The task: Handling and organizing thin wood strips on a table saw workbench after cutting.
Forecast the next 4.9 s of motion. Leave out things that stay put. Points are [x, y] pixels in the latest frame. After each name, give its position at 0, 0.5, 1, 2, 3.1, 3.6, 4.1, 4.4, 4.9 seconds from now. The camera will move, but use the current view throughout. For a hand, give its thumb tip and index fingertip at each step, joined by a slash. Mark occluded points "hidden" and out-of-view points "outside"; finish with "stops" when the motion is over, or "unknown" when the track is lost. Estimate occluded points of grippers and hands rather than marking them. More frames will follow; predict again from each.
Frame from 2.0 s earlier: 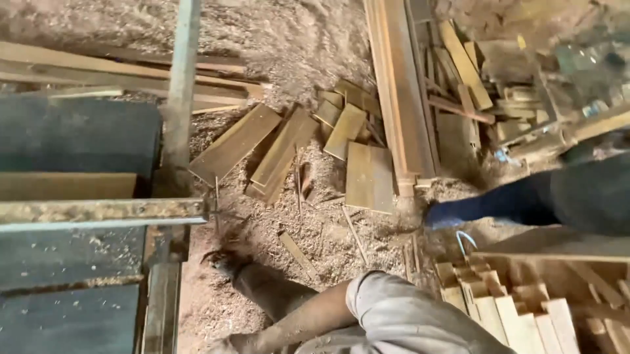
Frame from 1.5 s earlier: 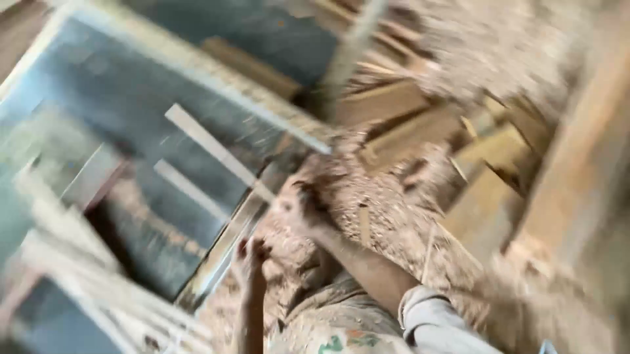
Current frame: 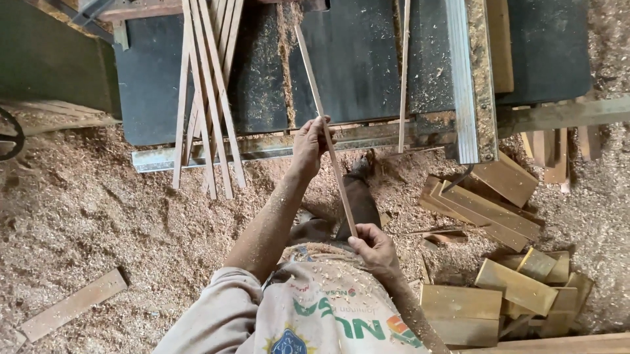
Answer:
thin wood strip: [326, 133] [229, 196] [192, 280] [208, 147] [338, 75] [336, 69] [334, 65] [332, 59] [329, 34]
left hand: [320, 118]/[326, 118] [209, 196]/[207, 190] [187, 285]/[180, 282] [224, 166]/[210, 153] [342, 86]/[337, 72] [339, 80]/[335, 66] [338, 75]/[333, 59] [336, 66]/[331, 51] [335, 47]/[330, 35]
right hand: [348, 239]/[349, 230] [329, 202]/[330, 191] [267, 240]/[265, 231] [302, 228]/[297, 218] [347, 168]/[349, 152] [346, 162]/[350, 148] [343, 157]/[346, 142] [341, 147]/[342, 133] [338, 130]/[338, 116]

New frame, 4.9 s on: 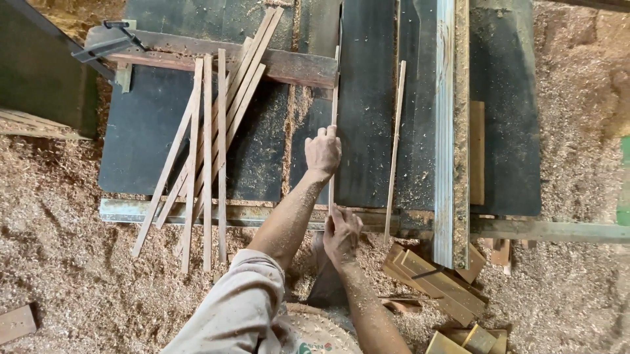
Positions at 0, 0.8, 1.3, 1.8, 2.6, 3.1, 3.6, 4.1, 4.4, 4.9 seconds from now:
thin wood strip: [334, 130] [333, 93] [333, 63] [328, 131] [357, 175] [331, 200] [333, 182] [331, 172] [331, 162] [331, 135]
left hand: [336, 140]/[333, 128] [330, 157]/[327, 145] [238, 185]/[232, 174] [301, 208]/[298, 190] [360, 217]/[361, 215] [338, 217]/[331, 210] [337, 198]/[329, 196] [333, 187]/[328, 186] [332, 178]/[328, 177] [332, 152]/[329, 152]
right hand: [327, 219]/[330, 205] [326, 178]/[330, 163] [328, 146]/[330, 146] [323, 218]/[325, 207] [339, 300]/[345, 276] [326, 296]/[334, 273] [329, 277]/[331, 260] [326, 263]/[327, 248] [324, 253]/[328, 238] [326, 228]/[326, 213]

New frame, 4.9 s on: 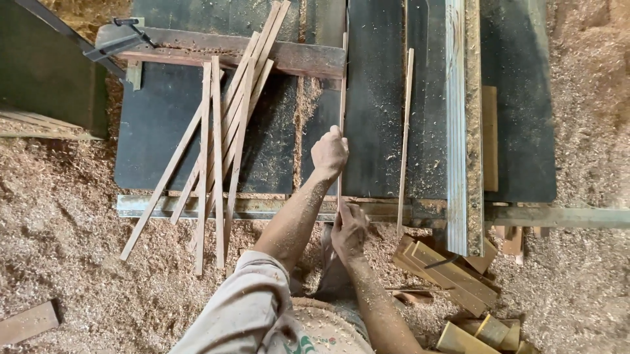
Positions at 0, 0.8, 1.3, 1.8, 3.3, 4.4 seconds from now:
thin wood strip: [342, 122] [341, 81] [343, 59] [326, 209] [290, 290] [387, 167]
pile of thin wood strips: [222, 136] [222, 136] [222, 130] [215, 153] stops
left hand: [342, 140]/[339, 139] [236, 135]/[190, 126] [233, 157]/[188, 144] [337, 229]/[334, 223] [292, 284]/[293, 273] [396, 209]/[399, 199]
right hand: [339, 215]/[338, 200] [336, 174]/[338, 160] [341, 147]/[340, 144] [343, 304]/[344, 286] [281, 295]/[276, 292] [373, 252]/[367, 245]

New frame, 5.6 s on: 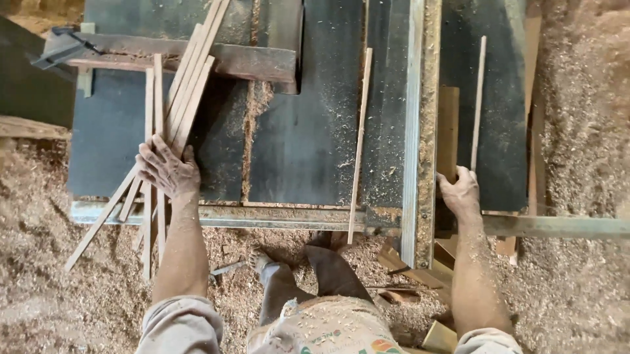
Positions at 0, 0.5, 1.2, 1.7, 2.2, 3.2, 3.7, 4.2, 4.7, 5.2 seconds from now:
thin wood strip: [478, 110] [461, 146] stops
flat rectangular wooden block: [447, 136] [450, 140] [305, 146] [314, 135] [309, 131] [474, 156] [447, 135] stops
thin wood strip: [160, 159] [160, 159] [160, 159] [160, 159] [160, 159] [160, 159] [160, 159] [160, 159] [160, 159] [223, 143]
left hand: [189, 145]/[153, 136] [251, 122]/[236, 96] [258, 107]/[241, 77] [256, 108]/[241, 77] [255, 108]/[241, 77] [246, 124]/[233, 102] [167, 194]/[142, 179] [164, 194]/[134, 187] [149, 189]/[117, 183] [159, 187]/[134, 180]
right hand: [438, 177]/[451, 171] [438, 167]/[462, 155] [297, 168]/[320, 152] [301, 148]/[325, 144] [291, 145]/[317, 140] [462, 180]/[494, 164] [446, 153]/[458, 152] [291, 259]/[292, 249] [173, 263]/[190, 250] [219, 246]/[216, 248]

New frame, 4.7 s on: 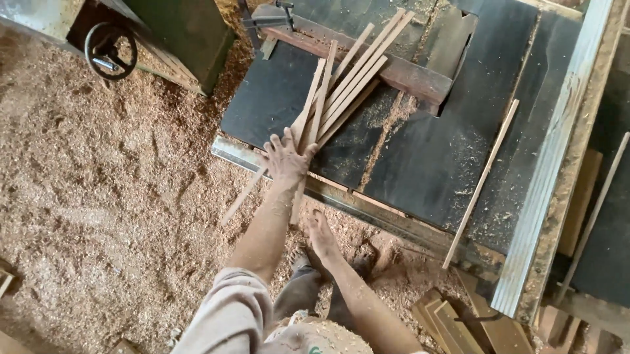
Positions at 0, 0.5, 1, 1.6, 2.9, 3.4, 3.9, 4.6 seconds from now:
thin wood strip: [314, 133] [339, 135] [392, 194] [417, 203] [418, 174] [421, 163] [426, 147] [438, 116]
pile of thin wood strips: [323, 110] [332, 114] [333, 123] [333, 123] [333, 123] [333, 123] [333, 123] [334, 117]
left hand: [316, 144]/[285, 131] [324, 146]/[295, 135] [394, 229]/[388, 218] [408, 245]/[402, 237] [428, 178]/[426, 161] [428, 167]/[426, 160] [433, 151]/[430, 147] [329, 128]/[313, 109]
right hand: [307, 215]/[311, 212] [345, 217]/[339, 218] [381, 281]/[379, 274] [390, 282]/[391, 271] [391, 246]/[401, 235] [389, 235]/[398, 224] [395, 221]/[407, 208] [405, 186]/[417, 175]

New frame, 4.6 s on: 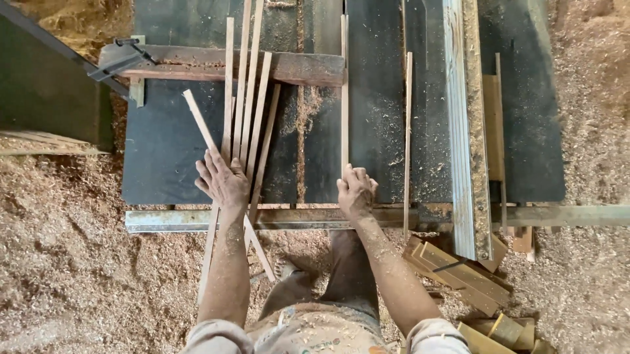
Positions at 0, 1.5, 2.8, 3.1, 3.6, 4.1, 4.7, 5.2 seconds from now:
thin wood strip: [345, 96] [361, 223] [356, 176] [353, 163] [349, 142] [346, 109] [345, 77] [351, 140]
left hand: [237, 159]/[211, 147] [355, 216]/[369, 201] [362, 195]/[355, 176] [356, 185]/[352, 166] [352, 165]/[348, 147] [309, 151]/[284, 127] [271, 158]/[238, 141] [351, 208]/[345, 200]
right hand: [339, 181]/[346, 166] [383, 320]/[379, 298] [359, 254]/[361, 236] [354, 244]/[356, 227] [351, 223]/[351, 206] [346, 191]/[349, 176] [345, 159]/[348, 144] [350, 220]/[353, 203]

